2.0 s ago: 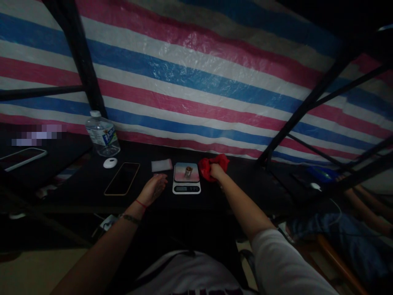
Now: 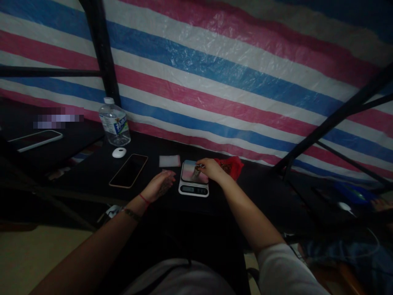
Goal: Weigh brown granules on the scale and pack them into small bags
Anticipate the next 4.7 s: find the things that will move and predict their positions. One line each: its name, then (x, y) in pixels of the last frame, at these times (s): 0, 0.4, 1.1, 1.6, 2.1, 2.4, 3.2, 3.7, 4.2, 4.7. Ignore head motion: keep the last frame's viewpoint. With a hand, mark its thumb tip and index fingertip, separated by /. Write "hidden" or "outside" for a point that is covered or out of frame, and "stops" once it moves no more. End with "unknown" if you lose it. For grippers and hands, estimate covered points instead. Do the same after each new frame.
small clear plastic cup: (196, 173) (196, 173) (196, 173) (196, 173) (199, 169) (199, 169) (203, 160) (205, 158) (214, 180) hidden
small clear zip bag of granules: (164, 187) (165, 186) (166, 181) (182, 141) (188, 153) (188, 153) (197, 160) (195, 158) (184, 157) (185, 160)
left hand: (171, 172)/(174, 174) (171, 173)/(174, 175) (172, 175)/(171, 173) (188, 143)/(184, 138) (193, 157)/(191, 151) (194, 157)/(192, 151) (203, 167)/(203, 159) (201, 162)/(200, 156) (183, 144)/(194, 148) (186, 149)/(196, 153)
right hand: (198, 168)/(194, 167) (203, 163)/(199, 161) (212, 158)/(208, 157) (206, 163)/(202, 158) (198, 175)/(198, 164) (197, 174)/(197, 166) (202, 163)/(202, 157) (203, 162)/(206, 151) (214, 183)/(210, 175) (207, 169)/(206, 159)

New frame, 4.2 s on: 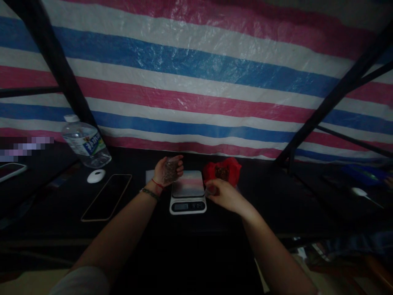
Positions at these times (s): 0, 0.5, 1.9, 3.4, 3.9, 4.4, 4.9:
small clear zip bag of granules: (170, 170) (172, 174) (184, 171) (183, 169) (185, 171) (185, 172) (184, 174)
left hand: (167, 155)/(181, 157) (171, 161)/(185, 163) (185, 166)/(186, 163) (179, 160)/(177, 160) (180, 161)/(178, 161) (183, 163)/(182, 163) (186, 165)/(185, 165)
right hand: (210, 195)/(205, 186) (198, 180)/(197, 168) (189, 163)/(189, 164) (191, 162)/(190, 163) (191, 162)/(190, 163) (189, 164)/(188, 164) (187, 165)/(186, 167)

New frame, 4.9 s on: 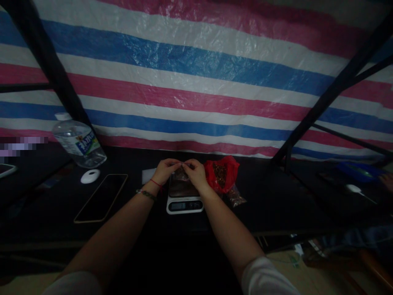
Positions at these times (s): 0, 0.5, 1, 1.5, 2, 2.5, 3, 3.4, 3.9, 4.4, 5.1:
small clear plastic cup: hidden hidden hidden (216, 197) (218, 193) (195, 174) (182, 167) (183, 175) (187, 179) stops
small clear zip bag of granules: (181, 173) (181, 171) (192, 163) (247, 186) stops
left hand: (183, 164)/(182, 164) (181, 163)/(180, 163) (174, 157)/(177, 160) (179, 163)/(179, 166) (179, 164)/(180, 166) (176, 163)/(178, 162) (184, 172)/(185, 165) (185, 178)/(188, 170) (186, 178)/(189, 164) (184, 173)/(187, 164) (186, 179)/(189, 167)
right hand: (183, 164)/(183, 166) (185, 163)/(186, 164) (203, 155)/(201, 157) (250, 174)/(249, 175) (215, 196)/(213, 184) (195, 178)/(190, 167) (186, 165)/(186, 160) (218, 160)/(215, 169) (207, 177)/(207, 168) (214, 170)/(213, 166) (215, 170)/(213, 168)

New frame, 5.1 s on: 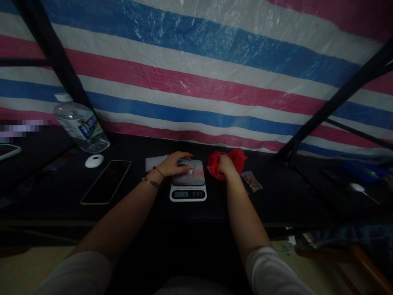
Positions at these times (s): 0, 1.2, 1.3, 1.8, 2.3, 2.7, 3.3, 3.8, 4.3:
left hand: (189, 168)/(193, 157) (192, 174)/(194, 164) (192, 173)/(193, 165) (192, 173)/(191, 169) (190, 173)/(188, 170) (192, 174)/(193, 167) (187, 159)/(189, 156) (182, 152)/(186, 154) (184, 154)/(187, 156)
right hand: (219, 162)/(216, 160) (197, 159)/(191, 159) (194, 162)/(189, 162) (191, 167)/(184, 165) (193, 165)/(185, 166) (201, 161)/(193, 163) (215, 154)/(207, 151) (222, 153)/(216, 154) (219, 168)/(217, 163)

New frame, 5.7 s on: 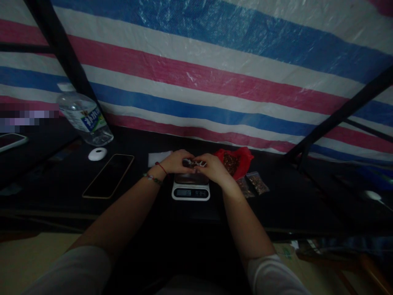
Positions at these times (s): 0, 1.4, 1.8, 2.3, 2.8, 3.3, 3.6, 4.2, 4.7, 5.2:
left hand: (195, 173)/(196, 163) (168, 171)/(170, 173) (177, 157)/(178, 158) (191, 158)/(193, 157) (192, 162)/(195, 160) (195, 164)/(197, 157) (195, 172)/(199, 159) (190, 166)/(197, 159) (191, 169)/(196, 162) (189, 163)/(194, 151)
right hand: (196, 167)/(192, 163) (206, 154)/(205, 153) (205, 153)/(203, 152) (201, 156)/(199, 158) (209, 148)/(205, 150) (236, 148)/(233, 153) (228, 152)/(224, 158) stops

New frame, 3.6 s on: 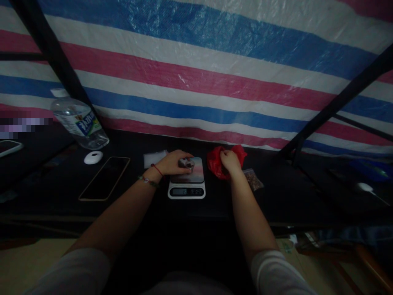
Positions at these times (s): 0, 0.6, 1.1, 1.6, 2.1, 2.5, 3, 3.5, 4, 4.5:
small clear plastic cup: (186, 165) (181, 161) (184, 162) (181, 157) (177, 147) (167, 142) (167, 142) (167, 142) (168, 143) (182, 147)
left hand: (190, 171)/(193, 159) (184, 165)/(191, 158) (185, 168)/(190, 162) (183, 162)/(188, 151) (181, 149)/(179, 145) (170, 141)/(168, 142) (169, 141)/(167, 143) (169, 141)/(168, 144) (170, 142)/(169, 143) (184, 153)/(181, 144)
right hand: (222, 151)/(219, 156) (222, 152)/(219, 156) (222, 151)/(219, 155) (223, 153)/(221, 155) (203, 175)/(209, 181) (198, 193)/(208, 194) (198, 193)/(208, 195) (200, 193)/(208, 195) (198, 191)/(209, 194) (193, 154)/(195, 144)

